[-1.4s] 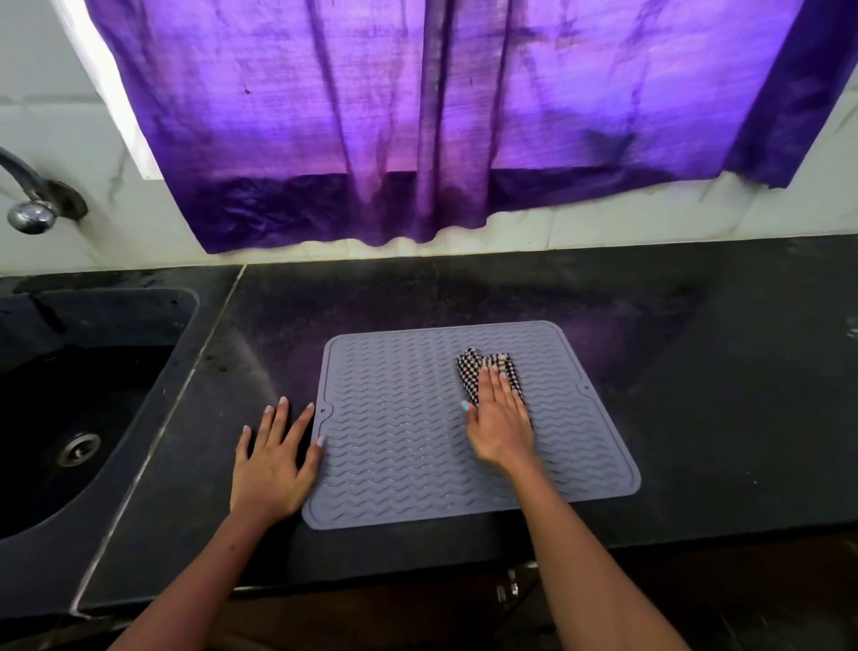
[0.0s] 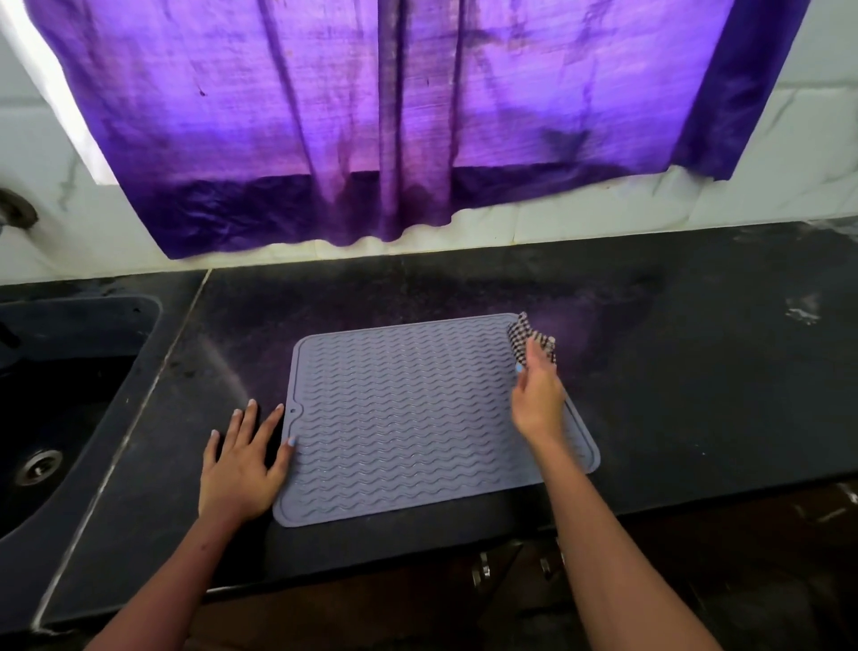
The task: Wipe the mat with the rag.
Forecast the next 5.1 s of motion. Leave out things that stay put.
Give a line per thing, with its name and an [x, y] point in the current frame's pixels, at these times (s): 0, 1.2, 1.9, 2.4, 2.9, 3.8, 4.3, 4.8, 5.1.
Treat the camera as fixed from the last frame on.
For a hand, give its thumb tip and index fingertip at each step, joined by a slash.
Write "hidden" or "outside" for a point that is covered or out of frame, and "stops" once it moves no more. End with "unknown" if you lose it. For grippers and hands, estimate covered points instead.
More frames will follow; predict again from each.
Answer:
black-and-white checkered rag: [531, 345] [542, 387] [545, 410] [518, 368] [475, 391] [420, 397] [376, 411] [378, 409] [377, 396]
right hand: [522, 372]/[536, 337] [531, 413]/[539, 376] [532, 439]/[552, 404] [513, 392]/[529, 364] [467, 417]/[469, 379] [404, 419]/[419, 375] [344, 430]/[396, 381] [350, 421]/[357, 402] [391, 405]/[397, 362]

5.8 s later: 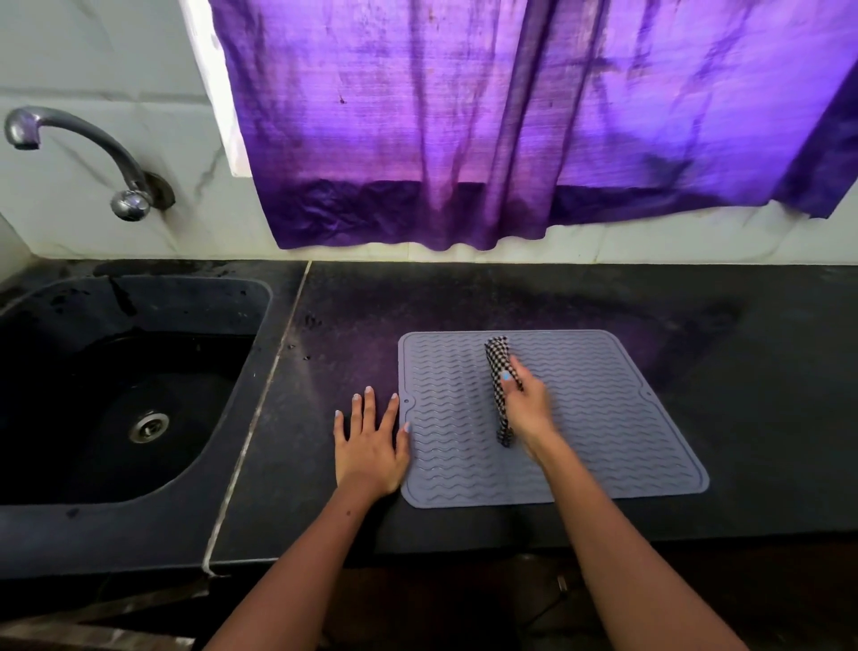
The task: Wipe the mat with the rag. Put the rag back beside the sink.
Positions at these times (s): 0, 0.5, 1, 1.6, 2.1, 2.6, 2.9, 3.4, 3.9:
black-and-white checkered rag: [500, 380] [436, 396] [430, 409] [436, 402] [343, 398] [154, 337] [80, 301] [24, 261] [19, 250]
left hand: [406, 425]/[391, 390] [400, 428]/[391, 391] [398, 422]/[389, 391] [395, 416]/[391, 407] [328, 390]/[332, 380] [164, 332]/[162, 329] [101, 318]/[95, 306] [39, 274]/outside [40, 271]/[28, 261]
right hand: [503, 377]/[509, 356] [435, 420]/[441, 389] [426, 442]/[426, 403] [440, 416]/[440, 392] [363, 386]/[335, 390] [169, 346]/[168, 345] [102, 310]/[99, 309] [62, 271]/[55, 269] [46, 268]/[41, 255]

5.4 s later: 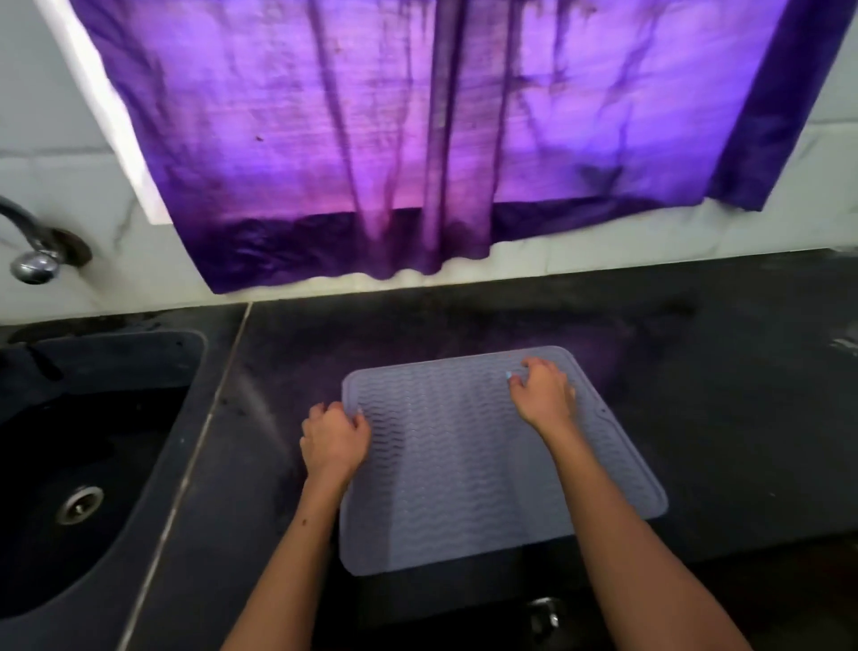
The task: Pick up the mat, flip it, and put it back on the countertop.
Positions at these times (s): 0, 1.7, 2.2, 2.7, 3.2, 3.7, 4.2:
gray ribbed silicone mat: [480, 454] [389, 378] [361, 380] [327, 381] [288, 383] stops
left hand: [357, 414]/[342, 417] [255, 414]/[253, 401] unknown
right hand: [513, 374]/[525, 362] [423, 258]/[415, 254] unknown

